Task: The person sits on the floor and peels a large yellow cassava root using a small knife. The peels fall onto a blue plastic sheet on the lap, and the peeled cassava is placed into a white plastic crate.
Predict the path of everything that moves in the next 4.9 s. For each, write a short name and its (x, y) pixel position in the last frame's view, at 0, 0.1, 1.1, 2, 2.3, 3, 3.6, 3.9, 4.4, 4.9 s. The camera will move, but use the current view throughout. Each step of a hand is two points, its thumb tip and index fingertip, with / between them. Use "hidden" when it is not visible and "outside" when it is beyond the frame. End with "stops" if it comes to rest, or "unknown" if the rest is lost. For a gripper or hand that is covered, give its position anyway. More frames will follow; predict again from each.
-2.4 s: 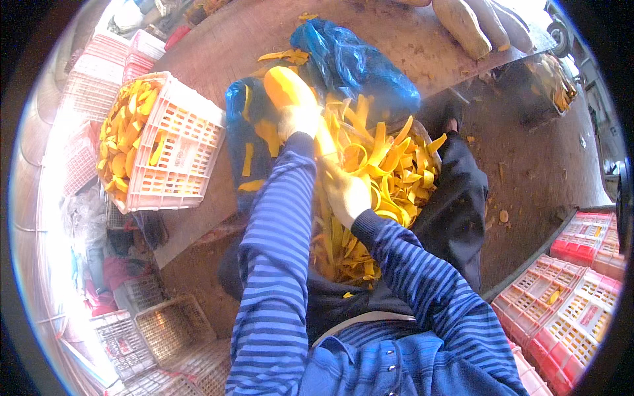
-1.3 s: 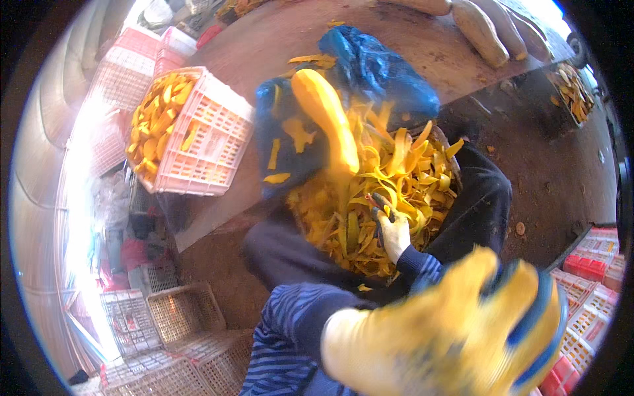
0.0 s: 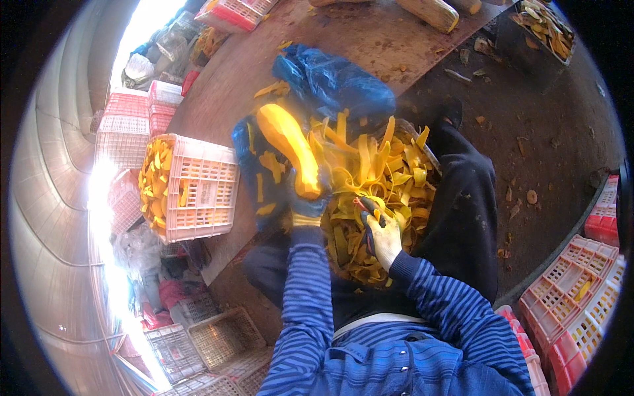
peeled yellow squash: (294, 147) (297, 158) (290, 194) (289, 194) (287, 197) (287, 195) (290, 189) (291, 192) (274, 162) (290, 151)
red-handled peeler: (366, 210) (365, 208) (295, 166) (352, 267) (337, 235) (331, 231) (324, 237) (345, 245) (332, 225) (360, 212)
left hand: (292, 170)/(314, 162) (293, 183)/(315, 177) (315, 225)/(336, 219) (314, 225)/(329, 213) (313, 225)/(330, 213) (314, 223)/(333, 211) (320, 223)/(339, 210) (306, 228)/(318, 221) (246, 176)/(249, 173) (269, 141)/(272, 141)
right hand: (365, 217)/(362, 202) (363, 220)/(363, 199) (300, 179)/(294, 162) (359, 278)/(356, 262) (341, 245)/(340, 225) (334, 244)/(332, 224) (327, 251)/(324, 231) (353, 258)/(349, 239) (342, 239)/(338, 216) (365, 229)/(364, 208)

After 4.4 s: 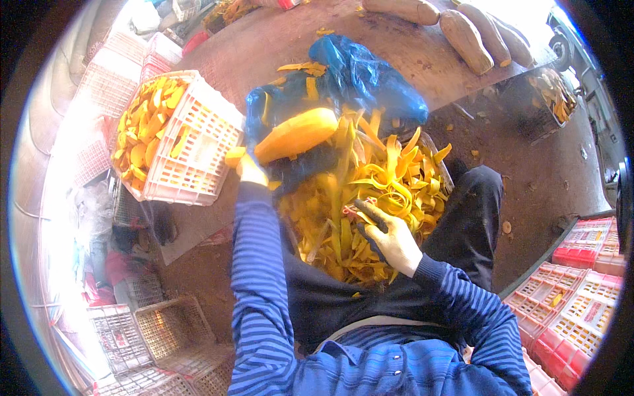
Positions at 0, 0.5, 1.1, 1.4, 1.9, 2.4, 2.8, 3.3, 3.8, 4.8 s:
peeled yellow squash: (283, 140) (297, 135) (295, 152) (301, 149) (300, 152) (299, 150) (299, 150) (300, 149) (288, 149) (304, 113)
red-handled peeler: (356, 213) (376, 207) (360, 200) (335, 174) (341, 207) (340, 204) (338, 193) (348, 204) (354, 198) (364, 193)
left hand: (245, 147)/(248, 146) (278, 118)/(279, 120) (287, 115)/(284, 119) (291, 114)/(286, 115) (284, 113)/(280, 115) (285, 114)/(277, 117) (288, 114)/(281, 116) (292, 109)/(278, 109) (278, 113)/(268, 124) (321, 96)/(286, 107)
right hand: (366, 228)/(360, 205) (381, 224)/(379, 204) (365, 223)/(357, 199) (338, 193)/(333, 168) (341, 229)/(337, 206) (340, 222)/(338, 201) (337, 216)/(335, 193) (345, 224)/(345, 203) (353, 216)/(353, 196) (359, 208)/(363, 188)

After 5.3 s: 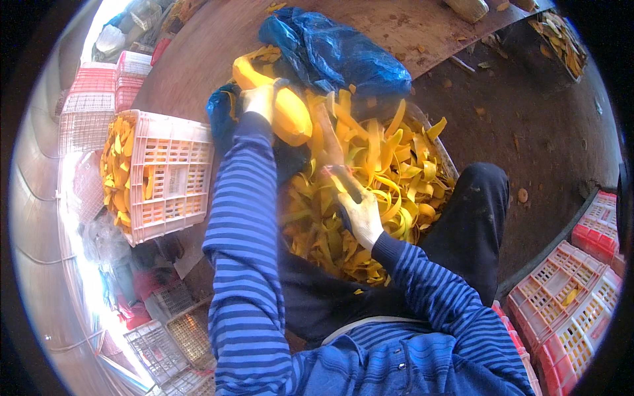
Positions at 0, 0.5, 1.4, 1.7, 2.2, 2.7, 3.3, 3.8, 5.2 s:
peeled yellow squash: (275, 102) (279, 97) (279, 95) (279, 96) (276, 97) (279, 98) (279, 115) (282, 112) (290, 104)
red-handled peeler: (337, 175) (302, 207) (315, 110) (314, 181) (294, 104) (311, 179) (333, 160) (307, 160) (322, 194)
left hand: (285, 82)/(258, 93) (289, 79)/(252, 90) (288, 77)/(255, 88) (287, 77)/(251, 87) (287, 75)/(266, 80) (281, 71)/(272, 81) (278, 90)/(266, 102) (280, 93)/(264, 113) (285, 88)/(283, 94)
right hand: (338, 192)/(338, 168) (304, 207)/(301, 187) (316, 131)/(313, 112) (317, 194)/(315, 172) (292, 118)/(285, 103) (310, 179)/(306, 159) (330, 179)/(331, 152) (309, 181)/(307, 157) (319, 211)/(317, 185)

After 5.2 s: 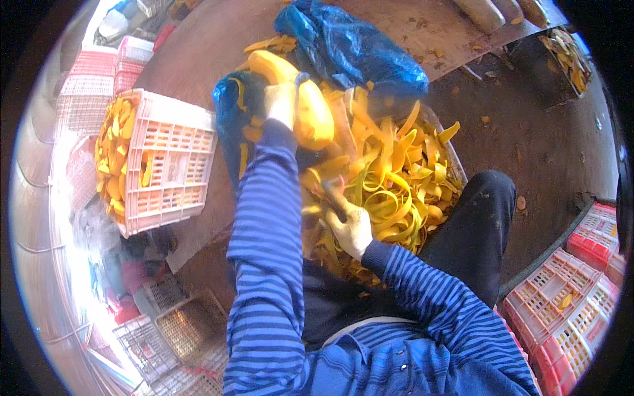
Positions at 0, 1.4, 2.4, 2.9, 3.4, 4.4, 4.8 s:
peeled yellow squash: (299, 97) (305, 91) (297, 95) (301, 92) (302, 88) (309, 88) (310, 87)
red-handled peeler: (331, 190) (336, 193) (352, 167) (337, 102) (332, 105) (338, 149) (353, 147)
left hand: (296, 80)/(293, 86) (311, 71)/(285, 84) (313, 77)/(280, 81) (301, 75)/(299, 86) (309, 75)/(295, 87) (312, 74)/(296, 82) (314, 70)/(296, 80)
right hand: (327, 208)/(326, 181) (331, 210)/(330, 178) (344, 186)/(345, 160) (337, 112)/(326, 102) (335, 120)/(328, 104) (338, 167)/(339, 139) (355, 157)/(356, 139)

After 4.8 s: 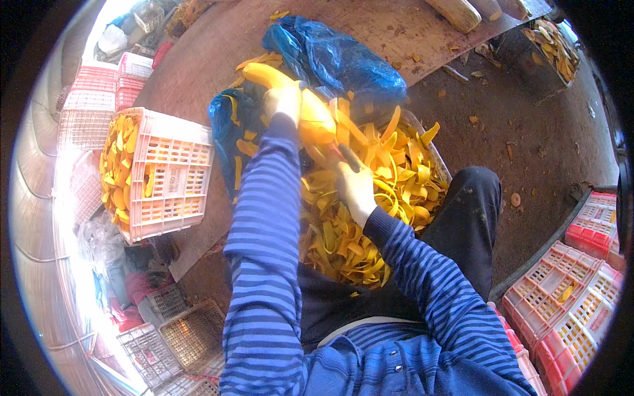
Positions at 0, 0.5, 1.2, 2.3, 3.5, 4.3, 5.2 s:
peeled yellow squash: (298, 100) (303, 95) (303, 93) (298, 103) outside stops
red-handled peeler: (339, 154) (361, 133) (348, 114) (343, 169) (382, 167) hidden (418, 133)
left hand: (301, 84)/(285, 94) (310, 67)/(301, 77) (302, 71)/(297, 79) (309, 77)/(292, 82) (282, 24)/(270, 17) unknown
right hand: (340, 164)/(341, 147) (362, 142)/(364, 124) (338, 139)/(339, 113) (349, 182)/(348, 157) (384, 180)/(380, 158) (383, 172)/(380, 153) (409, 152)/(407, 140)

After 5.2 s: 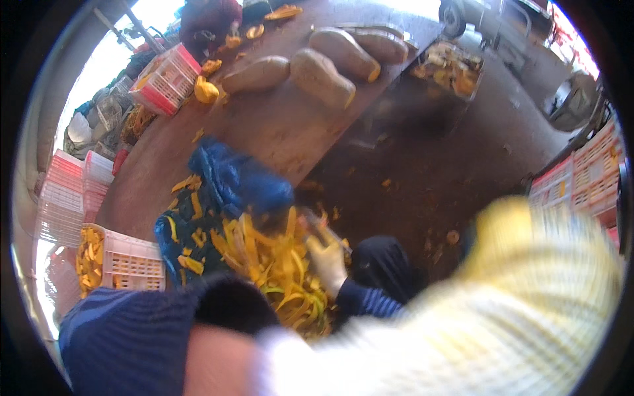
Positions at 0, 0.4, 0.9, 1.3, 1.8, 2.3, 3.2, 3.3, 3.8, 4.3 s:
red-handled peeler: (312, 224) (330, 210) (330, 210) (330, 211) (337, 216) (338, 214) (304, 228) (300, 230) (281, 238) hidden
unpeeled tan squash: (321, 77) (321, 77) (319, 83) (318, 88) (291, 148) (253, 191) (194, 294) (194, 295) (182, 291) (172, 299)
left hand: (417, 286)/(433, 244) (331, 140)/(323, 144) (330, 80)/(323, 87) (333, 76)/(330, 83) (257, 170)/(285, 164) (224, 222)/(261, 205) (175, 317)/(205, 307) (175, 317)/(205, 307) (177, 311)/(202, 297) (188, 315)/(196, 299)
right hand: (305, 244)/(307, 232) (334, 215)/(334, 205) (334, 215)/(333, 207) (334, 215)/(333, 208) (340, 212)/(337, 205) (342, 210)/(339, 201) (303, 272)/(304, 260) (306, 272)/(307, 263) (282, 250)/(280, 240) (253, 309)/(256, 302)

